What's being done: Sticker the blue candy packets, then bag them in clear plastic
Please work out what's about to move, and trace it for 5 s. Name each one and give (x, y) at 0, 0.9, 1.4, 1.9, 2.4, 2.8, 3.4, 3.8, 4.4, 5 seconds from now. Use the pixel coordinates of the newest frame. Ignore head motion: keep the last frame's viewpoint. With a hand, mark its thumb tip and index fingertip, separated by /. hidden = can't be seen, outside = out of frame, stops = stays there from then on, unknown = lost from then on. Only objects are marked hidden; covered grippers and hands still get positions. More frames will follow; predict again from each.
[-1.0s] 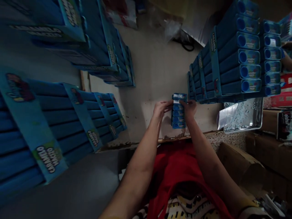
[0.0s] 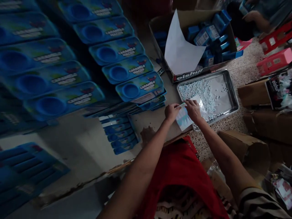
holographic sticker strip: hidden (187, 124) (155, 139) (108, 134) (110, 130) stops
holographic sticker strip: hidden hidden hidden hidden hidden hidden hidden (109, 148) (106, 141) (110, 138)
left hand: (181, 107)/(181, 106) (175, 113)/(175, 111) (157, 135)/(158, 133) (108, 133)/(107, 135) (108, 128)/(105, 131) (109, 128)/(108, 130) (109, 130)/(109, 131) (107, 147)/(120, 140) (112, 136)/(109, 139) (115, 134)/(115, 135)
right hand: (186, 106)/(183, 102) (187, 124)/(190, 127) (162, 139)/(168, 140) (117, 129)/(125, 129) (120, 124)/(126, 125) (121, 124)/(127, 124) (121, 121)/(133, 123) (111, 125)/(125, 126) (122, 132)/(129, 128) (126, 130)/(130, 123)

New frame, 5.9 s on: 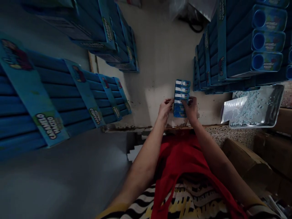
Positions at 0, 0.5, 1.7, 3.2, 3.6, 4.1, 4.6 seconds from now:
shiny sticker sheet: (233, 111) (241, 110) (224, 115) (222, 113) stops
left hand: (175, 97)/(171, 100) (212, 116)/(210, 115) (218, 106)/(218, 107) unknown
right hand: (183, 100)/(189, 98) (220, 114)/(220, 111) (224, 116)/(222, 117) (183, 108)/(183, 110) (183, 107)/(183, 110) (183, 107)/(187, 110) unknown

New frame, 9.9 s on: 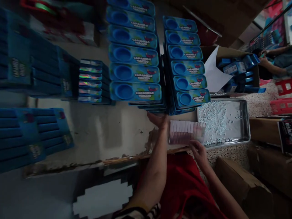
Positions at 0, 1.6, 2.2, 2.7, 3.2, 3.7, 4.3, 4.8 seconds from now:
shiny sticker sheet: (186, 133) (189, 135) (187, 135) (185, 143) (182, 143) (184, 140) (184, 138) (187, 134)
right hand: (190, 145)/(189, 143) (199, 125)/(199, 123) (198, 124)/(197, 118) (194, 133)/(191, 124) (194, 134)/(190, 125) (195, 134)/(190, 127) (194, 132)/(192, 131) (204, 139)/(206, 141)

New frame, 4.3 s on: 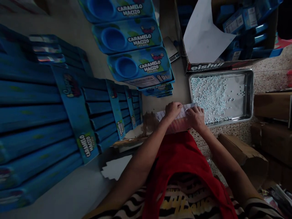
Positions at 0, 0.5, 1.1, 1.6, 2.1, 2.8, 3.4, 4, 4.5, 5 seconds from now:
holographic sticker strip: hidden (192, 118) (193, 143) hidden hidden outside outside hidden hidden hidden
holographic sticker strip: hidden hidden (199, 155) (140, 134) outside hidden hidden hidden hidden hidden
left hand: (181, 106)/(182, 107) (183, 102)/(184, 100) (186, 134)/(185, 134) unknown
right hand: (187, 113)/(187, 112) (195, 120)/(198, 122) (199, 147)/(203, 146) unknown

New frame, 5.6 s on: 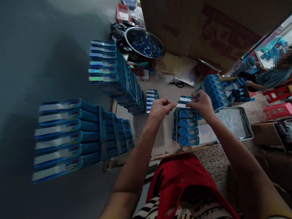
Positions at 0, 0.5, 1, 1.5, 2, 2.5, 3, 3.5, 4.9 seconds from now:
shiny sticker sheet: (207, 133) (207, 133) (207, 133) (207, 133) (207, 133) (207, 133) (206, 134) (203, 138) (210, 131)
left hand: (177, 104)/(173, 108) (179, 106)/(174, 109) (177, 103)/(174, 104) (181, 112)/(181, 97) (166, 115)/(165, 112) (195, 153)/(194, 155) (208, 125)/(207, 125) (206, 129)/(206, 129) (218, 126)/(218, 131)
right hand: (187, 105)/(194, 99) (188, 104)/(194, 97) (191, 104)/(196, 99) (186, 108)/(188, 98) (206, 108)/(208, 97) (209, 146)/(209, 141) (213, 126)/(211, 122) (212, 133)/(209, 128) (232, 133)/(232, 136)

